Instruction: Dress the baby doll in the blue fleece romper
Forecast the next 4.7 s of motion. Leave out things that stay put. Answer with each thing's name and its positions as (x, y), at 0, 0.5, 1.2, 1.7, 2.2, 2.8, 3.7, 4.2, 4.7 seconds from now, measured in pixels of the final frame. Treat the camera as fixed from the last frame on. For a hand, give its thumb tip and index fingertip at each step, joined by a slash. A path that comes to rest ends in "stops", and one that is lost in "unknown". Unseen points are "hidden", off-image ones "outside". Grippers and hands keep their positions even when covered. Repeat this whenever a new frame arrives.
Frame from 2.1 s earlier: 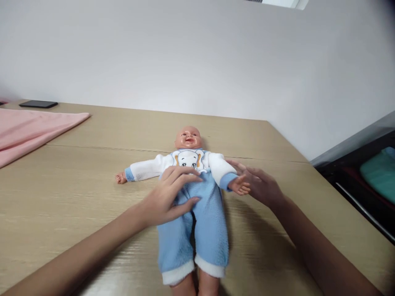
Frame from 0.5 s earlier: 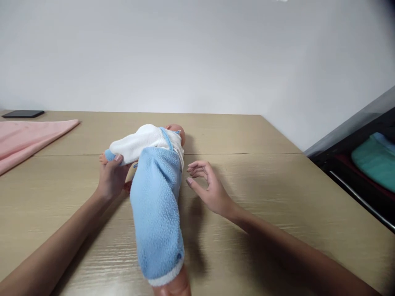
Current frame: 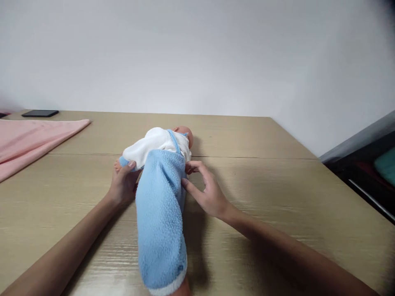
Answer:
baby doll in white top with blue cuffs: (164, 160) (161, 160) (163, 161) (160, 161) (158, 159) (156, 159) (156, 159) (167, 158) (193, 172)
blue fleece romper: (161, 212) (154, 210) (156, 210) (153, 210) (153, 207) (149, 204) (150, 206) (162, 205) (191, 218)
left hand: (138, 160)/(141, 154) (140, 161)/(141, 154) (139, 160)/(142, 153) (132, 155)/(142, 148) (129, 154)/(138, 148) (128, 154)/(142, 151) (128, 153)/(143, 149) (141, 149)/(148, 144) (207, 186)/(197, 143)
right hand: (181, 180)/(184, 169) (175, 172)/(177, 172) (176, 166)/(173, 166) (182, 181)/(187, 183) (182, 171)/(187, 173) (182, 172)/(184, 172) (186, 174)/(190, 170) (194, 161)/(193, 158) (221, 146)/(198, 160)

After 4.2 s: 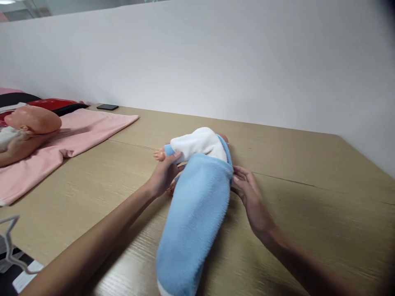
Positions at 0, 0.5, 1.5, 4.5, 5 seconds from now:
baby doll in white top with blue cuffs: (204, 164) (235, 188) (246, 199) outside outside
blue fleece romper: (194, 214) (229, 242) (241, 239) outside outside
left hand: (184, 151)/(189, 147) (258, 212)/(251, 159) (209, 188)/(207, 183) outside outside
right hand: (234, 174)/(231, 169) (276, 165)/(238, 174) (286, 203)/(286, 218) unknown

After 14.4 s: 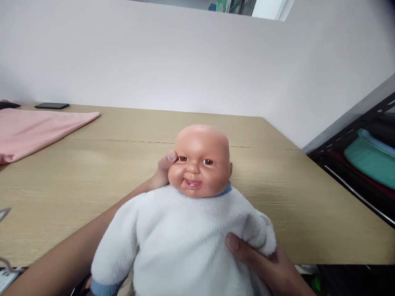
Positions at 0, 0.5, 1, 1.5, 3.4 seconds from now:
baby doll in white top with blue cuffs: (191, 263) (197, 206) (196, 171) (196, 160) (195, 157)
left hand: (177, 148)/(195, 158) (185, 126)/(195, 137) (189, 116)/(200, 123) (192, 115)/(201, 123) outside

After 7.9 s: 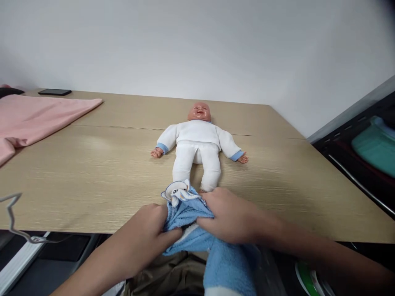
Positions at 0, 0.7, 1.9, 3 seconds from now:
blue fleece romper: (194, 226) (189, 211) (191, 182) (214, 188)
left hand: (179, 223)/(163, 231) (176, 211)/(177, 203) (174, 187)/(176, 176) (216, 192)/(219, 186)

